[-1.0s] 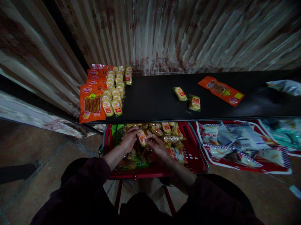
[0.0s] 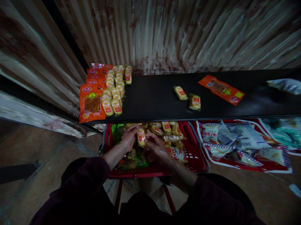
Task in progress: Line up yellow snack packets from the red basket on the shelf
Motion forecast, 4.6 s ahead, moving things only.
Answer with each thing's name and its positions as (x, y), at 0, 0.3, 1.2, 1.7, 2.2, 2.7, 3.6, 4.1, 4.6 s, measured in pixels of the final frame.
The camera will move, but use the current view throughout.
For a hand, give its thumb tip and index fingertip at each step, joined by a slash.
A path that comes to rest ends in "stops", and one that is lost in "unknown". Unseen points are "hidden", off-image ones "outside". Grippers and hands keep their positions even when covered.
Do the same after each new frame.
yellow snack packet with red label: (141, 137) (142, 137) (144, 132) (145, 132) (145, 132) (143, 133) stops
left hand: (140, 127)/(139, 127) (140, 127)/(139, 127) (143, 132)/(138, 129) stops
right hand: (145, 140)/(146, 138) (146, 140)/(146, 135) (148, 137)/(148, 130) (148, 137)/(149, 129) (147, 138)/(148, 130) (151, 137)/(148, 129) (152, 136)/(147, 130) (148, 142)/(143, 133) (147, 142)/(144, 132)

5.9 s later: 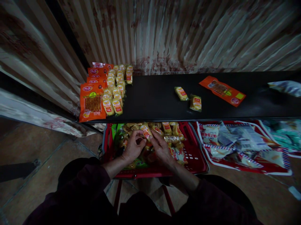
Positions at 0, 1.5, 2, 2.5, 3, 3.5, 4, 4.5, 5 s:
yellow snack packet with red label: (146, 133) (141, 97) (136, 86) (133, 81) (129, 79) stops
left hand: (146, 140)/(144, 135) (138, 110)/(139, 99) (136, 94)/(136, 88) (135, 87)/(134, 84) stops
right hand: (150, 137)/(148, 131) (142, 103)/(143, 99) (137, 91)/(139, 88) (137, 86)/(137, 85) (134, 88)/(134, 85) (134, 88)/(132, 85) (135, 87)/(135, 81) (133, 79)/(132, 78) (134, 80)/(133, 78)

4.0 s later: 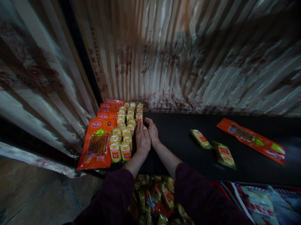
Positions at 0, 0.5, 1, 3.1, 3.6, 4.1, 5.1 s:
left hand: (144, 128)/(142, 123) (144, 127)/(142, 122) (144, 128)/(143, 122) outside (154, 207)/(153, 193) (154, 202)/(154, 194) (145, 204)/(144, 195)
right hand: (145, 125)/(145, 119) (144, 119)/(142, 116) (145, 120)/(143, 117) outside (162, 211)/(155, 194) (161, 210)/(155, 194) (163, 220)/(159, 203)

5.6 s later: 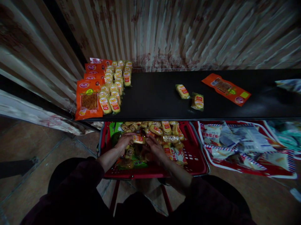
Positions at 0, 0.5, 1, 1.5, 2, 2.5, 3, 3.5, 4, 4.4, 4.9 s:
left hand: (134, 139)/(137, 135) (137, 130)/(136, 128) (136, 130)/(135, 127) (139, 131)/(136, 129) (139, 132)/(135, 131) (140, 131)/(135, 132) (140, 133)/(135, 132) (140, 133)/(136, 133) (141, 132)/(137, 132) (139, 132)/(138, 131) (137, 132)/(137, 130)

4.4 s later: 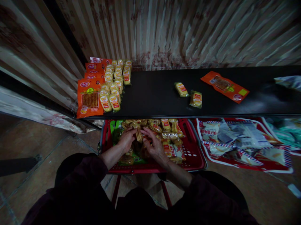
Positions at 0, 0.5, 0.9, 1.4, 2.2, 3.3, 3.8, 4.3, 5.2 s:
yellow snack packet with red label: (139, 134) (139, 134) (138, 133) (137, 134) (138, 132) (140, 131) (142, 131) (141, 127) (134, 90)
left hand: (139, 129)/(138, 128) (137, 129)/(137, 128) (135, 128)/(137, 127) (134, 128)/(137, 127) (135, 127)/(137, 129) (138, 134)/(137, 131) (140, 136)/(140, 130) (137, 133)/(140, 126) (134, 102)/(134, 90)
right hand: (144, 139)/(143, 128) (145, 139)/(142, 129) (146, 138)/(142, 130) (145, 139)/(140, 132) (141, 141)/(140, 132) (143, 139)/(142, 130) (144, 138)/(144, 131) (143, 133)/(143, 127) (136, 98)/(136, 92)

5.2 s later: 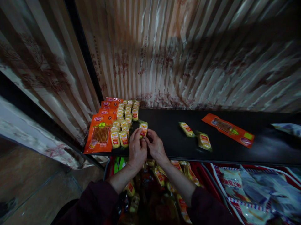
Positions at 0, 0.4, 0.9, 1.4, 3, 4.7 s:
yellow snack packet with red label: (143, 129) (140, 120) (138, 117) (136, 117) (135, 120) (135, 120)
left hand: (143, 141)/(143, 130) (142, 128)/(141, 121) (141, 124)/(140, 119) (141, 126)/(139, 120) (149, 157)/(149, 147) (158, 203)/(155, 195)
right hand: (145, 137)/(145, 131) (140, 127)/(141, 122) (140, 123)/(139, 119) (140, 123)/(138, 118) (152, 152)/(147, 144) (178, 201)/(184, 186)

